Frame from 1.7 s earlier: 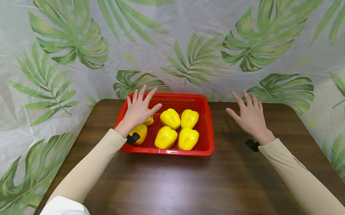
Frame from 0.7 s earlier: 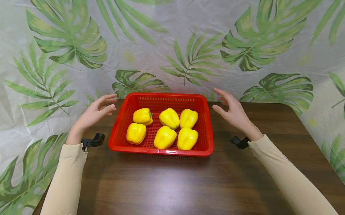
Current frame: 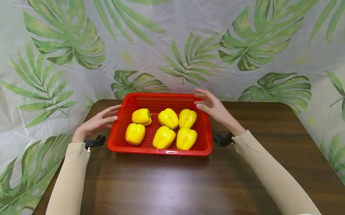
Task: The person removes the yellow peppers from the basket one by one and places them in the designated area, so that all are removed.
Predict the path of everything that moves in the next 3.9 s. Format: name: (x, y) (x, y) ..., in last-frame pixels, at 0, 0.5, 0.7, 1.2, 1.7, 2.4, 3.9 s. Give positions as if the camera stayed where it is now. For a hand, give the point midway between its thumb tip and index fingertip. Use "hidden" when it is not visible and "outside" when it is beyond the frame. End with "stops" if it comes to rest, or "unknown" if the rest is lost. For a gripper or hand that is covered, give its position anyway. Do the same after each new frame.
left hand: (124, 112) (131, 113) stops
right hand: (199, 98) (187, 101) (183, 103) (177, 106) (173, 109) (168, 114) (169, 115)

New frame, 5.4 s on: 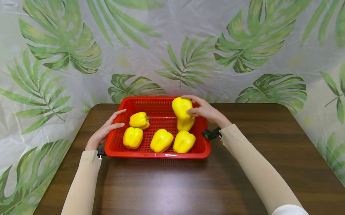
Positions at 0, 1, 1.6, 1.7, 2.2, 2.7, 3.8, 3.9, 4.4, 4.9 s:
yellow bell pepper: (182, 108) (204, 105) (214, 105) (215, 105) (218, 109) (218, 113) (219, 117) stops
right hand: (188, 104) (209, 99) (219, 99) (221, 100) (224, 104) (224, 108) (225, 113) (225, 113) (229, 110) (230, 105)

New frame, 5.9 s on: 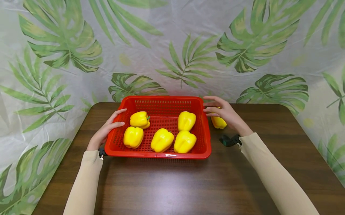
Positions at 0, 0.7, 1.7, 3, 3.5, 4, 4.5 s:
yellow bell pepper: (162, 140) (162, 140) (162, 140) (158, 141) (157, 140) (158, 136) (164, 128)
right hand: (208, 103) (186, 108) (171, 128) (161, 135) (159, 135) (161, 131) (167, 121)

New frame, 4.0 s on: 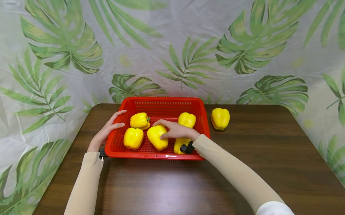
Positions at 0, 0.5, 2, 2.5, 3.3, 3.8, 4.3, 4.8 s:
yellow bell pepper: (158, 137) (164, 129) (199, 114) (209, 112) (225, 115) (234, 116) (241, 116) (241, 118)
right hand: (161, 132) (167, 122) (204, 107) (215, 105) (231, 108) (240, 109) (246, 109) (246, 111)

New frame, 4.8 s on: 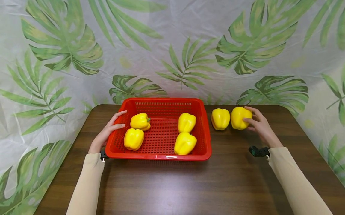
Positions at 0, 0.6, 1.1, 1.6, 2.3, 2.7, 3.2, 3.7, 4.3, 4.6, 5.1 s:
yellow bell pepper: (185, 144) (185, 144) (185, 144) (185, 144) (185, 144) (185, 144) (185, 144) (185, 144) (185, 144) (182, 144) (178, 144)
right hand: (246, 112) (244, 114) (247, 113) (252, 110) (231, 108) (218, 110) (204, 114) (192, 121) (185, 133) (182, 133) (180, 134)

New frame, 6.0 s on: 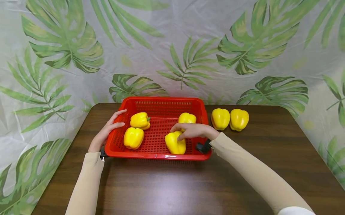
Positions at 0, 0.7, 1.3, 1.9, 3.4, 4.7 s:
yellow bell pepper: (176, 143) (173, 142) (171, 141) (175, 132) (197, 121) (227, 119)
right hand: (178, 136) (173, 139) (172, 136) (177, 127) (202, 113) (232, 111)

